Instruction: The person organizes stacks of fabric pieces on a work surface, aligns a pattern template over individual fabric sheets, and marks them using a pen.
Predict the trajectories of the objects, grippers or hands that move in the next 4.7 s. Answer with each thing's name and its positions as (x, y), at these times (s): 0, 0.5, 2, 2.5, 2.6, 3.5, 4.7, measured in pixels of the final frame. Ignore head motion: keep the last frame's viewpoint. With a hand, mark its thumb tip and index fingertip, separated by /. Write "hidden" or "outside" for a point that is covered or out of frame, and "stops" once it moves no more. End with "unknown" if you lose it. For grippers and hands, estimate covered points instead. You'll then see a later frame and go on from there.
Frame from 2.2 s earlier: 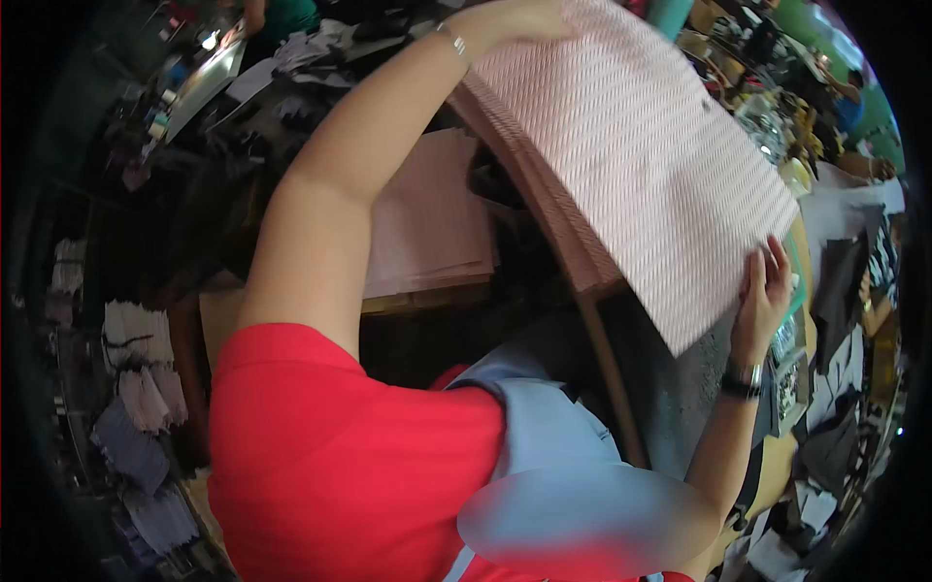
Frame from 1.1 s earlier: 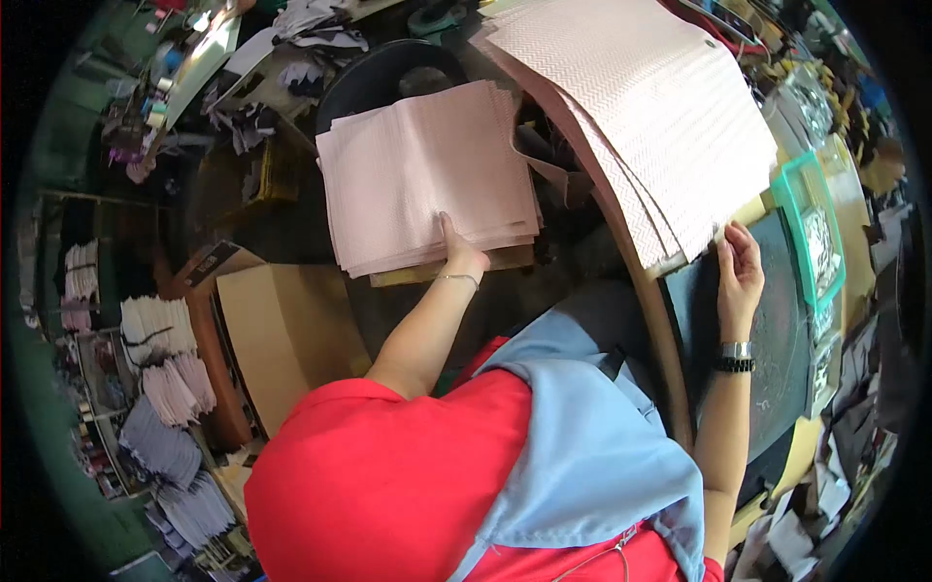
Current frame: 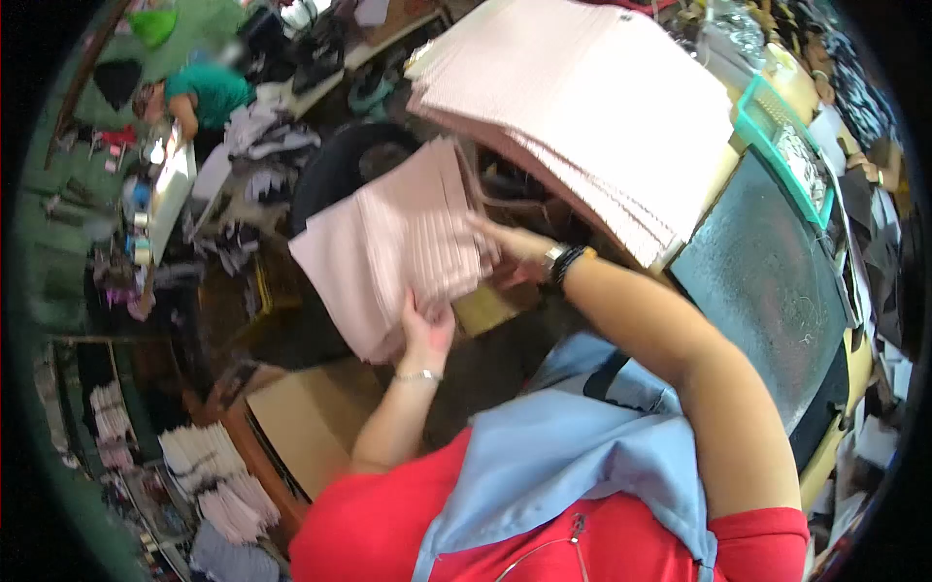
stack of pink fabric sheets with metal snaps: (582, 116) (582, 116) (582, 116) (582, 116) (582, 116) (609, 134) (584, 91)
stack of creased pink fabric sheets: (393, 247) (391, 261) hidden (830, 224) (832, 224) (837, 231) (837, 231)
left hand: (405, 288)/(418, 281) (393, 329)/(418, 313) unknown
right hand: (471, 216)/(478, 244) (436, 281)/(451, 253) unknown

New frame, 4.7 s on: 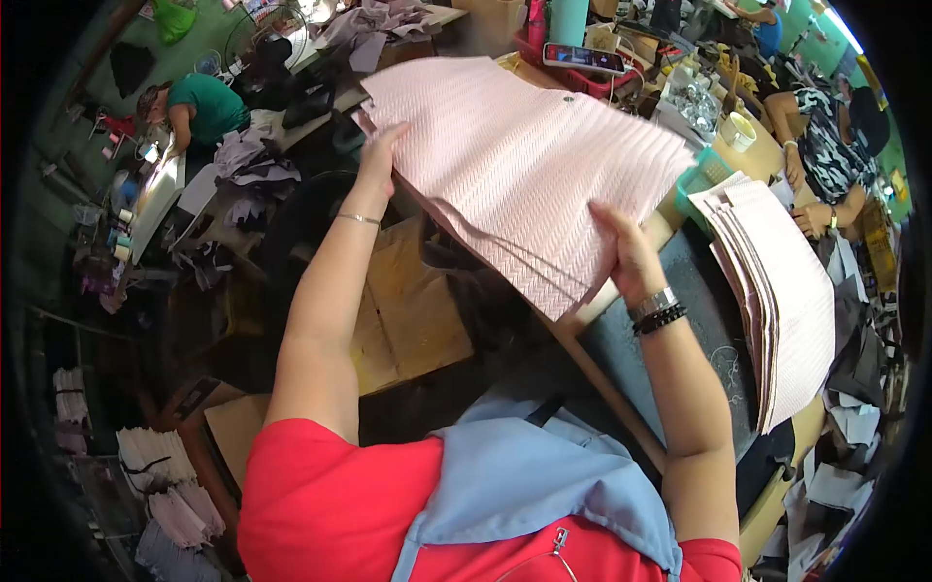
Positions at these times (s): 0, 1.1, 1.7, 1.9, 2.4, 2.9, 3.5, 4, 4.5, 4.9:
stack of pink fabric sheets with metal snaps: (517, 175) (371, 335) (376, 323) (375, 323) (367, 309) (368, 308) (487, 366) stops
wooden-handled hammer: hidden hidden hidden hidden hidden hidden (774, 500) (789, 477) (767, 419) (652, 225)
left hand: (403, 125)/(405, 118) (294, 344)/(298, 337) (291, 314)/(295, 312) (287, 313)/(295, 306) (291, 307)/(293, 305) (283, 301)/(260, 307) (640, 358)/(648, 301) (636, 358)/(643, 313) (725, 464)/(741, 421) (655, 255)/(635, 225)
right hand: (595, 206)/(592, 198) (432, 376)/(452, 349) (463, 364)/(496, 355) (451, 363)/(467, 360) (453, 302)/(466, 291) (529, 401)/(527, 383) (756, 390)/(796, 379) (775, 473)/(794, 474) (738, 452)/(759, 426) (712, 448)/(733, 423)

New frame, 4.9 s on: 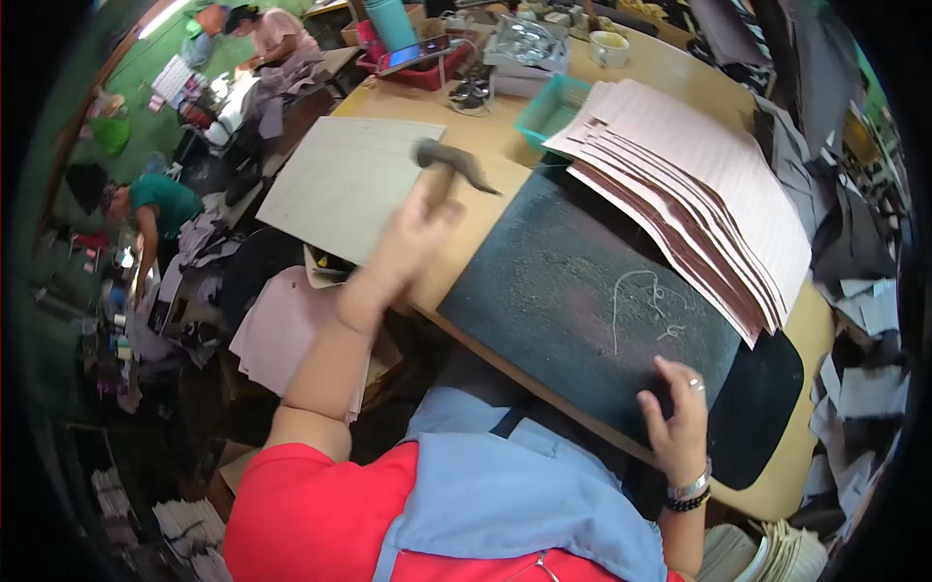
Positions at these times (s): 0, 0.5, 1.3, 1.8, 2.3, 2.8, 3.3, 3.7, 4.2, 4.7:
stack of creased pink fabric sheets: (692, 196) (692, 196) (717, 210) stops
wooden-handled hammer: (441, 178) (384, 166) (370, 188) (370, 188) (370, 188) (370, 188) (370, 188) (370, 188) (370, 188) (376, 170)
dark rectangular work slab: (590, 298) (590, 298) (590, 298) (667, 385) (755, 432) (778, 437) (803, 438) (798, 440) (793, 403) (793, 403)
left hand: (459, 204)/(447, 184) (390, 175)/(375, 162) (469, 350)/(462, 264) (515, 402)/(520, 315) (632, 447)/(654, 391) (687, 484)/(711, 435) (625, 291)/(619, 242) (473, 250)/(452, 215) (423, 194)/(392, 162) (366, 206)/(354, 179)
right hand: (644, 399)/(660, 362) (720, 345)/(741, 325) (743, 288)/(747, 286) (700, 499)/(707, 498) (815, 450)/(831, 446) (757, 333)/(785, 320) (778, 348)/(802, 339) (787, 328)/(792, 319) (692, 339)/(705, 314) (532, 175)/(556, 157)

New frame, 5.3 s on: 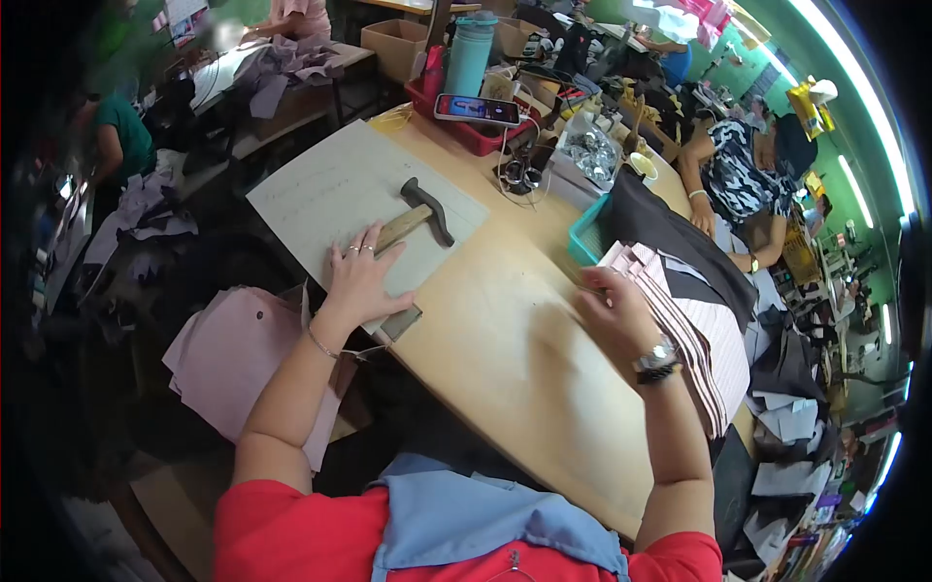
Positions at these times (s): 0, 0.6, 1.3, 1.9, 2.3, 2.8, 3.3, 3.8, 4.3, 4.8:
wooden-handled hammer: (406, 224) (406, 224) (406, 224) (406, 224) (406, 224) (406, 224) (419, 214) (488, 222) (723, 494) (722, 520)
teal plastic basket of small tabs: (590, 233) (590, 233) (611, 234) (593, 249) (602, 245) stops
left hand: (404, 296)/(395, 246) (406, 282)/(394, 243) (407, 278)/(395, 242) (405, 272)/(395, 241) (404, 272)/(394, 243) (399, 268)/(392, 242) (391, 242)/(393, 213) (466, 251)/(466, 227) (657, 510)/(682, 490) (686, 360)/(703, 326)
right hand: (581, 296)/(587, 273) (594, 271)/(602, 264) (619, 268)/(628, 269) (593, 208)/(612, 186) (582, 202)/(621, 171) (577, 197)/(617, 163) (560, 366)/(569, 331) (622, 474)/(635, 459) (724, 495)/(742, 481) (710, 492)/(724, 483)

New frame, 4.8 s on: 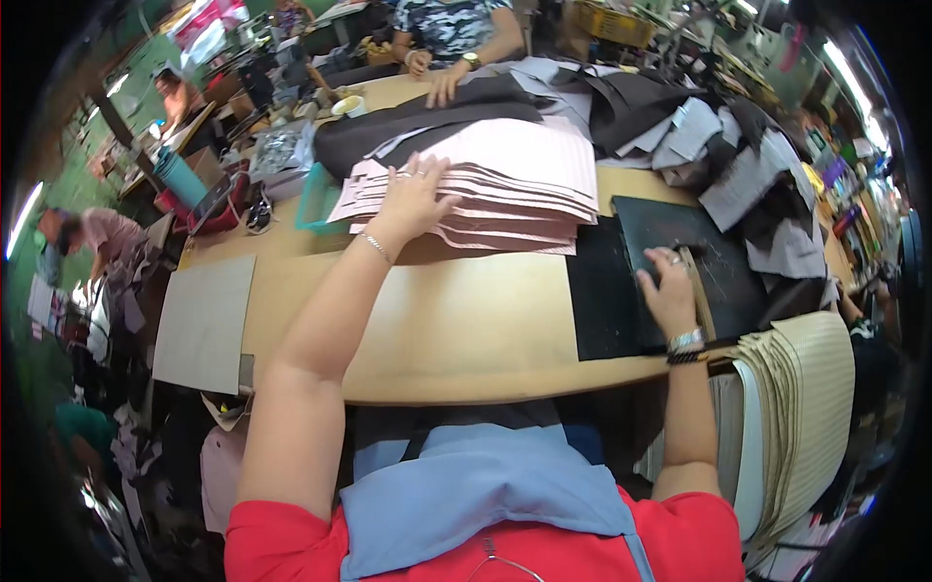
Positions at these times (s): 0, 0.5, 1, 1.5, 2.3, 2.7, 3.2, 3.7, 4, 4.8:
stack of creased pink fabric sheets: (488, 182) (469, 176) (465, 177) (462, 177) (459, 148) (528, 153) (691, 223) (649, 227) stops
single pink fabric sheet: hidden hidden hidden hidden hidden hidden hidden (631, 201) (628, 203) (491, 319)
left hand: (455, 200)/(444, 161) (457, 179)/(441, 159) (369, 154)/(355, 179) (381, 142)/(369, 172) (368, 127)/(376, 141) (423, 104)/(430, 105) (622, 257)/(613, 248) (433, 344)/(440, 325) (419, 350)/(422, 329) (390, 346)/(385, 319)
right hand: (641, 275)/(649, 253) (576, 295)/(582, 276) (582, 155)/(571, 179) (570, 156)/(561, 171) (572, 88)/(552, 87) (663, 62)/(649, 61) (795, 260)/(800, 224) (651, 254)/(646, 214) (637, 254)/(640, 225) (526, 342)/(526, 308)

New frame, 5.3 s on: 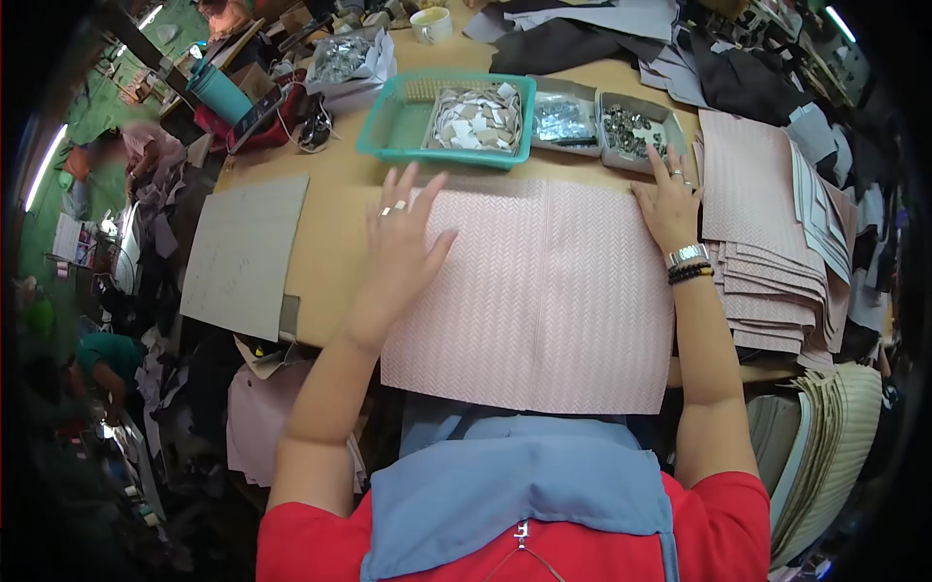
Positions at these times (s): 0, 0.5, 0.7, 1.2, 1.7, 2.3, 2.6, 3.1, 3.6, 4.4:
single pink fabric sheet: (532, 295) (532, 295) (532, 295) (507, 277) (490, 271) stops
cardboard pattern template: (243, 255) (243, 255) (243, 255) (243, 255) (243, 255) (248, 258) (231, 260) (311, 252) (478, 280) (484, 264)
teal plastic basket of small tabs: (447, 119) (452, 97) stops
small box of metal snaps: (638, 132) (639, 112) stops
left hand: (448, 232)/(438, 175) (485, 136)/(463, 101) (439, 212)/(400, 177) (392, 249)/(382, 236) (367, 240)/(354, 223) (236, 309)/(228, 309) (194, 312)/(198, 306) (341, 366)/(337, 343) (339, 263)/(380, 257) (403, 271)/(380, 244)
right hand: (641, 185)/(651, 148) (641, 160)/(651, 123) (639, 267)/(662, 222) (604, 255)/(623, 210) (604, 249)/(620, 210) (599, 266)/(628, 220) (601, 276)/(634, 223) (525, 321)/(532, 246) (631, 314)/(641, 278) (631, 309)/(649, 267)

